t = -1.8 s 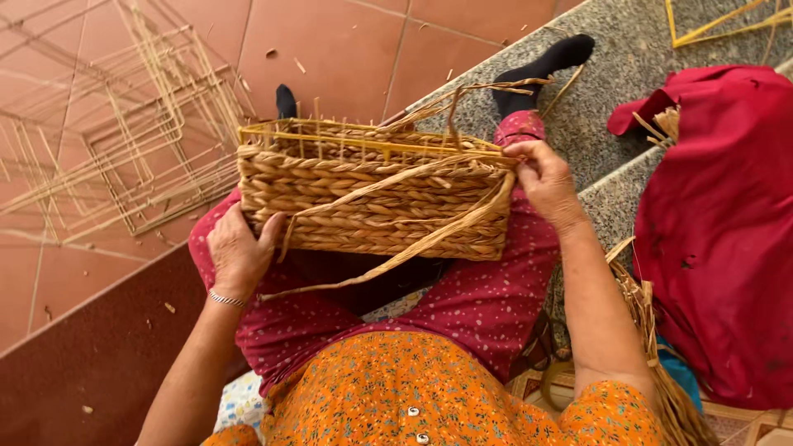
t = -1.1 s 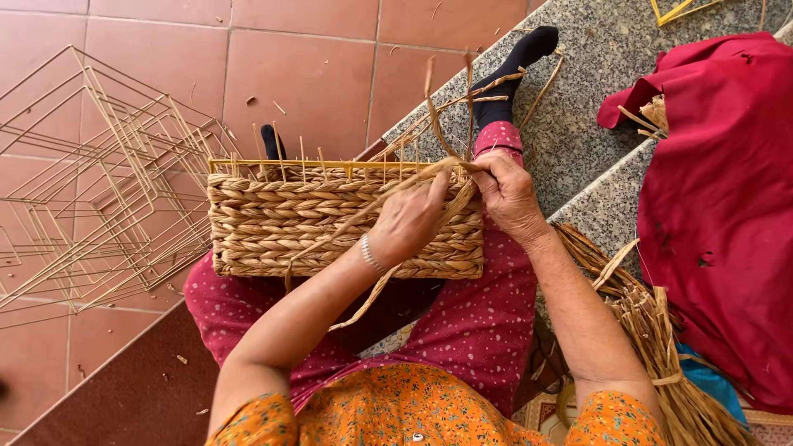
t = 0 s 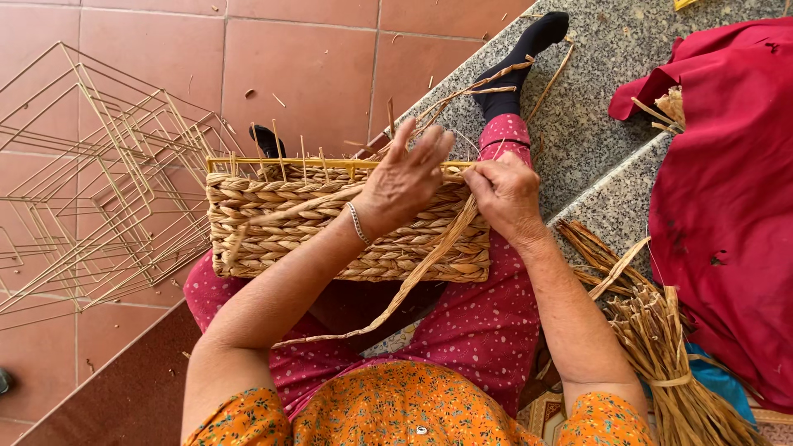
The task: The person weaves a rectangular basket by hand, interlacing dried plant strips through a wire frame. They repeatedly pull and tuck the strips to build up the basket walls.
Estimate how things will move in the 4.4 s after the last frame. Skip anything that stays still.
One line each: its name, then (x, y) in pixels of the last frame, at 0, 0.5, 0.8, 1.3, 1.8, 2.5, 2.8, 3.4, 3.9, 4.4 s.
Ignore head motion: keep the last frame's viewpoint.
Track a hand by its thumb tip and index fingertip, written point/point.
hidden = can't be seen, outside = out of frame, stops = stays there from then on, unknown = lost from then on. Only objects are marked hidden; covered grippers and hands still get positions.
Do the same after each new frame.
long dried weaving strands: (424, 264) (419, 263) (356, 212) (338, 137) (326, 199) (399, 203) (387, 216) (285, 241) (277, 167) (369, 278)
left hand: (422, 182)/(423, 178) (409, 213)/(391, 189) (439, 232)/(433, 217) (428, 201)/(436, 185) (437, 195)/(440, 190) (370, 206)/(376, 202) (357, 198)/(346, 184) (373, 185)/(386, 168) (418, 166)/(417, 162) (391, 193)/(397, 171)
right hand: (466, 171)/(470, 170) (465, 164)/(472, 154) (462, 174)/(451, 165) (455, 176)/(451, 169) (454, 170)/(446, 162) (440, 165)/(447, 173) (440, 159)/(441, 149) (424, 186)/(420, 170) (434, 179)/(425, 166) (423, 184)/(420, 180)

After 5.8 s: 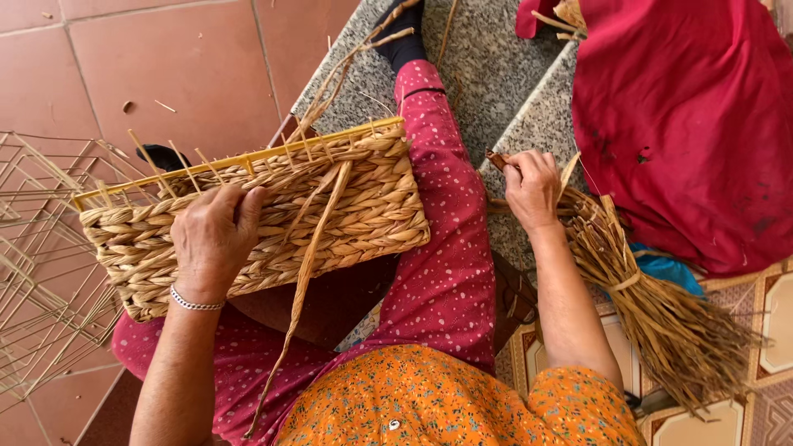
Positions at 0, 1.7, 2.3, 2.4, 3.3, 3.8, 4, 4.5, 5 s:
rectangular woven basket: (258, 221) (256, 226) (255, 229) (257, 227) (240, 235) (255, 230) stops
long dried weaving strands: (310, 254) (294, 276) (302, 277) (304, 274) (147, 238) (248, 258) (155, 183) (245, 296) (293, 230)
dried plant strip with frayed end: (499, 162) outside (161, 247) (165, 246) (151, 251) (162, 273) (168, 273) (175, 285) (160, 270)
left hand: (264, 189)/(242, 195) outside (321, 172)/(316, 165) (323, 171)/(322, 165) (249, 180)/(242, 164) (310, 148)/(301, 146) (294, 182)/(293, 172) (319, 214)/(317, 197) (243, 197)/(245, 191)
right hand: (510, 161)/(511, 161) (342, 164)/(333, 136) (339, 181)/(335, 176) (337, 174)/(331, 172) (305, 175)/(300, 163) (320, 164)/(308, 156) (307, 159)/(294, 153) (306, 168)/(296, 163) (298, 164)/(306, 163)

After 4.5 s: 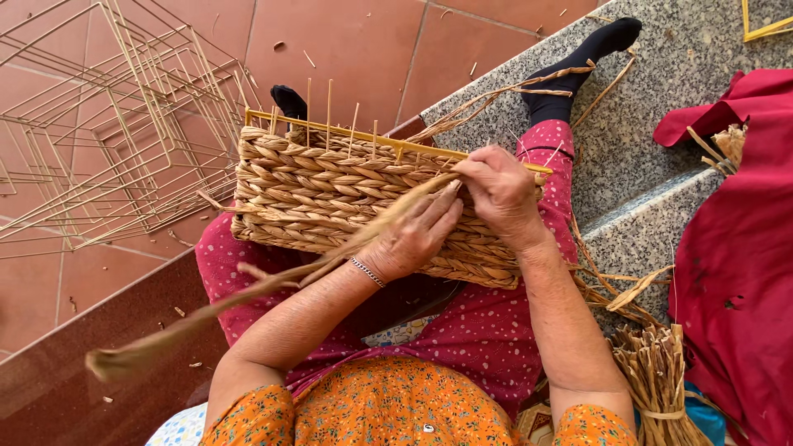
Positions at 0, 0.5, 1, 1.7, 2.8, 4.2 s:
long dried weaving strands: (341, 254) (406, 218) (433, 200) (369, 106) (372, 119) (402, 206)
dried plant strip with frayed end: (304, 217) (295, 198) (311, 177) (300, 177) (306, 180) (290, 196)
left hand: (446, 215)/(455, 200) (389, 171)/(394, 167) (418, 216)/(410, 195) (418, 205)/(430, 190) (413, 187)/(422, 171) (398, 156)/(402, 145)
right hand: (460, 173)/(457, 165) (453, 165)/(460, 169) (455, 156)/(454, 157) (441, 171)/(440, 160) (434, 176)/(430, 170) (440, 171)/(440, 166)

